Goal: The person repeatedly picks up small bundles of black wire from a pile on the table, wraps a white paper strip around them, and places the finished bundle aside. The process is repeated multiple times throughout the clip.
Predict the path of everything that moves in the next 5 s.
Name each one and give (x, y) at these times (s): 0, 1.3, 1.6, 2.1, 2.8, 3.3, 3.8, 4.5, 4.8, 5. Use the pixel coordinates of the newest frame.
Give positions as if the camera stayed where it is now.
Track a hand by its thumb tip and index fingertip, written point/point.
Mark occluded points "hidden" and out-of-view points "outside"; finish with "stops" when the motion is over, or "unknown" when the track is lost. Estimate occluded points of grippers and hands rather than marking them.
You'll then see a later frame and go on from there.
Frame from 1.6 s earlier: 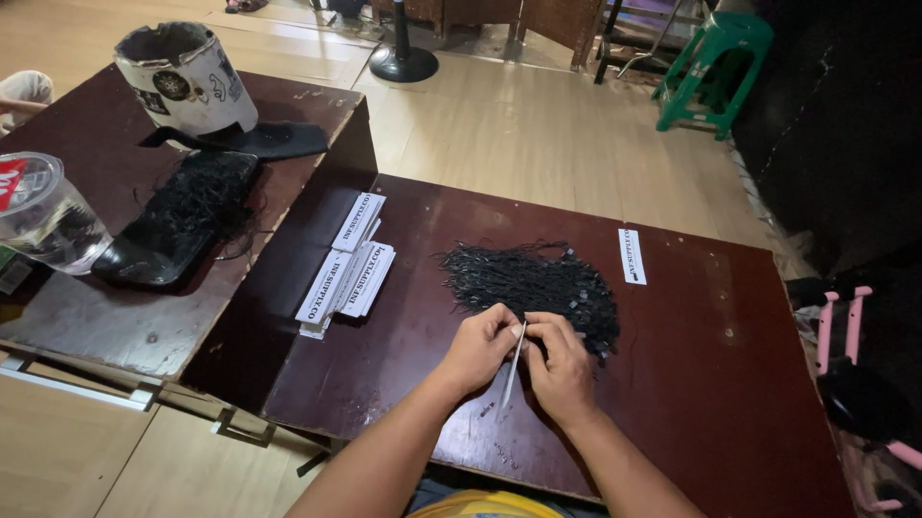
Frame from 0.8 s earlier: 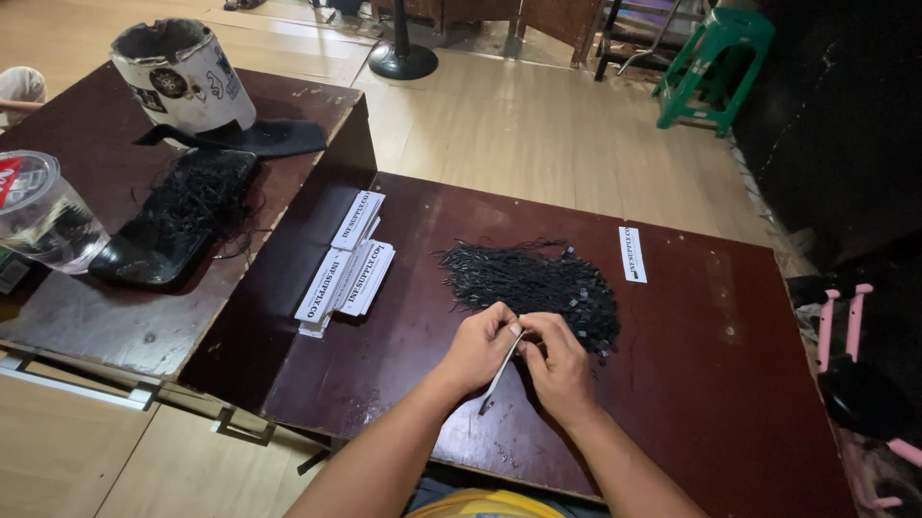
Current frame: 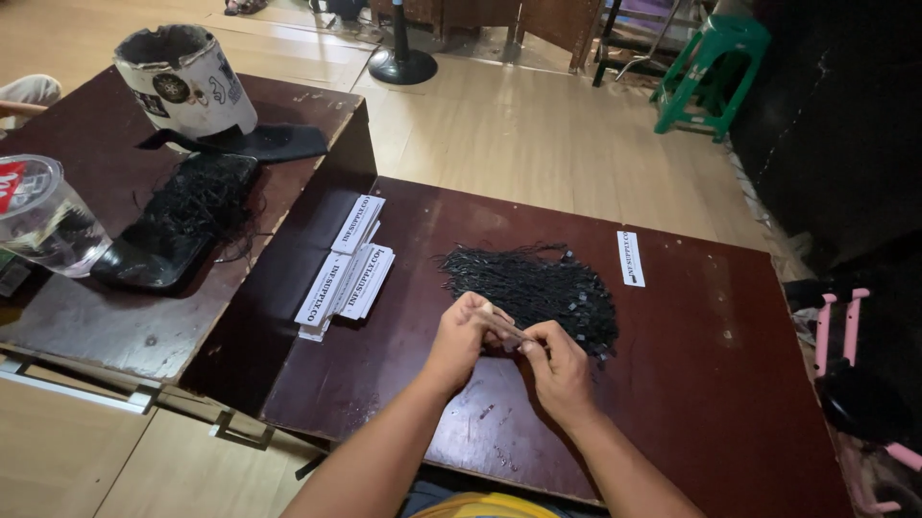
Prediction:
white printed paper tag: (501, 325) (619, 272) (675, 270) (706, 284) (685, 271) (684, 273) (671, 260) (671, 258) (665, 257) (663, 259)
left hand: (492, 304)/(500, 313) (494, 307)/(491, 314) (521, 341)/(517, 335) stops
right hand: (530, 340)/(524, 343) (619, 310)/(617, 307) (661, 307)/(664, 303) (705, 313)/(725, 308) (675, 303)/(684, 288) (674, 300)/(692, 297) (644, 299)/(662, 285) (636, 300)/(656, 280) (633, 301)/(651, 280) (631, 304)/(648, 281)

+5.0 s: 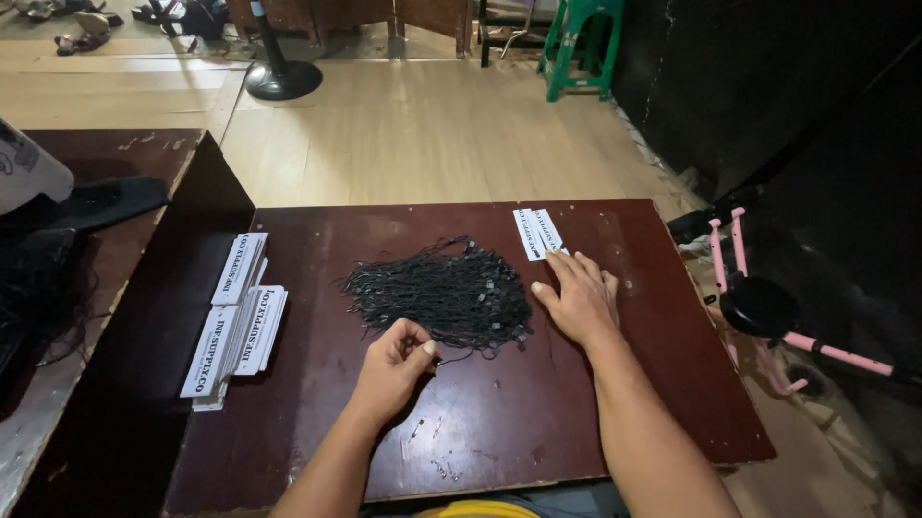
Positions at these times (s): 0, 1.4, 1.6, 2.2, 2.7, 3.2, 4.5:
thin black string loop: hidden (465, 349) (465, 346) (471, 323) (480, 304) (476, 301) (448, 346)
left hand: (432, 346)/(431, 344) (433, 349)/(429, 352) (445, 356)/(444, 343) (445, 333)/(446, 338) (417, 325)/(417, 328) (410, 315)/(406, 320) (444, 345)/(451, 316)
right hand: (535, 282)/(548, 255) (488, 331)/(496, 333) (485, 331)/(487, 338) (494, 309)/(490, 309) (540, 283)/(536, 279) (536, 285)/(532, 280) (454, 339)/(453, 348)

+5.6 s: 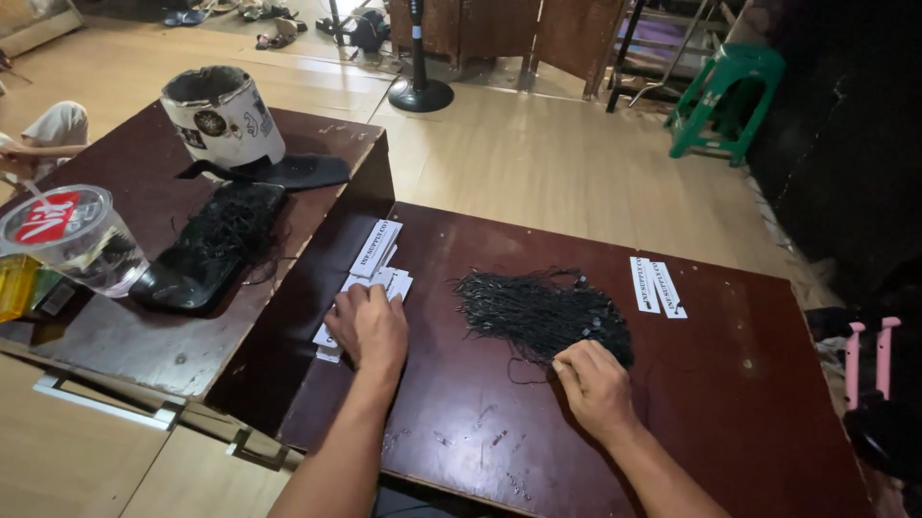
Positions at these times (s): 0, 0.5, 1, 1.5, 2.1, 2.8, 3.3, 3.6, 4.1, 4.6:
white printed paper tag: hidden (395, 287) (392, 284) (421, 293) (453, 307) (498, 351) (531, 385) stops
thin black string loop: (530, 373) (530, 373) (529, 372) (530, 372) (529, 372) (529, 371) (552, 365) stops
left hand: (396, 300)/(383, 298) (397, 302)/(391, 306) (395, 300)/(391, 292) (427, 298)/(423, 289) (456, 311)/(452, 295) (499, 344)/(496, 332) (545, 377)/(549, 352) (545, 373)/(548, 359) stops

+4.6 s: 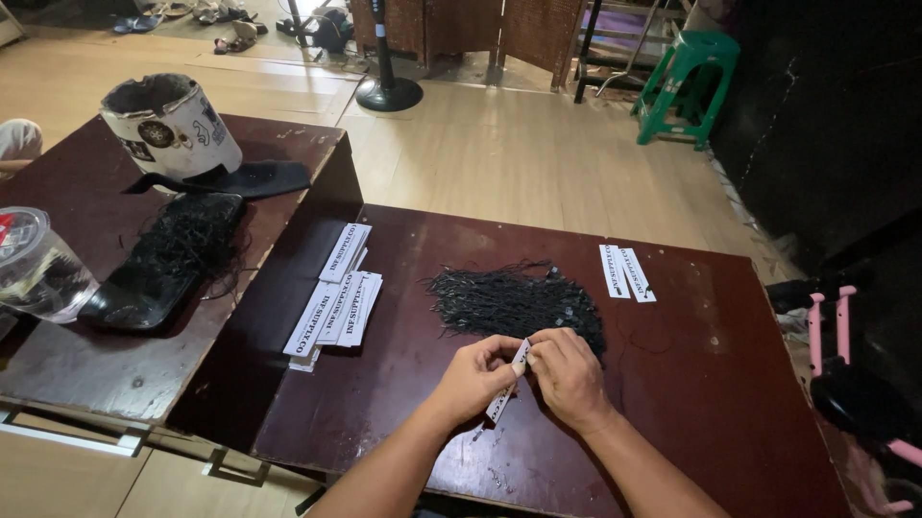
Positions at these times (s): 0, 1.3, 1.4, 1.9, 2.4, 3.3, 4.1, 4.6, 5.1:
white printed paper tag: (509, 380) (510, 382) (509, 383) (509, 382) (507, 388) (514, 397) (497, 400) (501, 398) (504, 390)
left hand: (523, 367)/(528, 353) (524, 375)/(527, 351) (525, 376)/(527, 352) (523, 374)/(526, 350) (517, 358)/(528, 351) (514, 362)/(519, 365) (512, 356)/(514, 363) (507, 353)/(509, 360) (504, 349)/(508, 357)
right hand: (534, 352)/(534, 358) (531, 354)/(535, 360) (531, 353)/(535, 360) (530, 353)/(535, 358) (529, 354)/(534, 360) (522, 359)/(526, 368) (516, 370)/(517, 356) (517, 370)/(518, 357) (525, 362)/(526, 364)

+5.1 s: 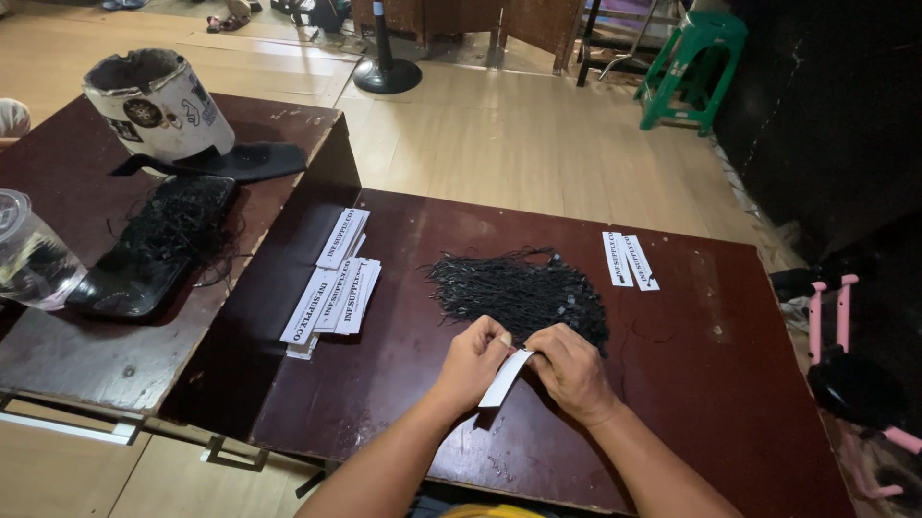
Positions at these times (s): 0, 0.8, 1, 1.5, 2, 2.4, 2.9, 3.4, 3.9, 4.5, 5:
white printed paper tag: (504, 378) (505, 338) (506, 335) (538, 313) (581, 292) (593, 286) (598, 281) (612, 278) (627, 275) (628, 273) (668, 266)
left hand: (504, 337)/(508, 345) (480, 315)/(480, 320) (471, 311)/(471, 315) (514, 345)/(512, 335) (512, 347)/(504, 351) (512, 348)/(502, 352) (511, 351)/(501, 356) (512, 351)/(502, 357) (515, 353)/(504, 356) (520, 358)/(509, 360) (523, 362)/(512, 361)
right hand: (525, 350)/(527, 352) (535, 341)/(536, 353) (536, 341)/(536, 350) (556, 326)/(558, 335) (587, 317)/(590, 323) (600, 311)/(599, 319) (604, 311)/(599, 318) (615, 307)/(608, 315) (626, 303)/(620, 308) (628, 302)/(625, 306) (667, 299)/(667, 293)

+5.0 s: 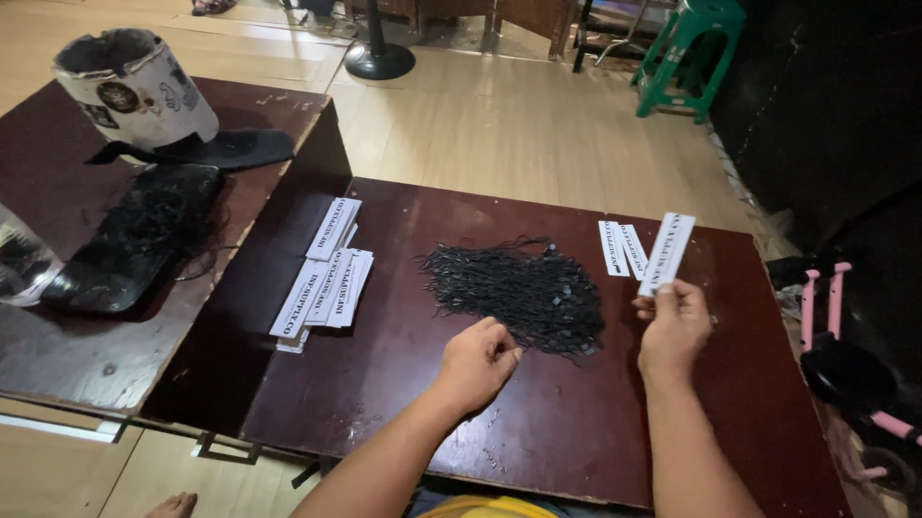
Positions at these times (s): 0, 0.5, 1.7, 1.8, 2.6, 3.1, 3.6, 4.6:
white printed paper tag: (666, 256) (696, 267) (652, 254) stops
left hand: (519, 354)/(507, 353) (515, 348)/(506, 351) (516, 347)/(506, 350) (516, 348)/(506, 349) (517, 351)/(513, 350) (519, 355)/(513, 353) (530, 378)/(531, 342) (530, 379)/(532, 331)
right hand: (664, 289)/(664, 283) (702, 300)/(713, 291) (649, 289)/(656, 279) (646, 289)/(657, 276) (571, 333)/(565, 328) (577, 359)/(582, 363) (561, 368)/(569, 369) (557, 356)/(562, 362)

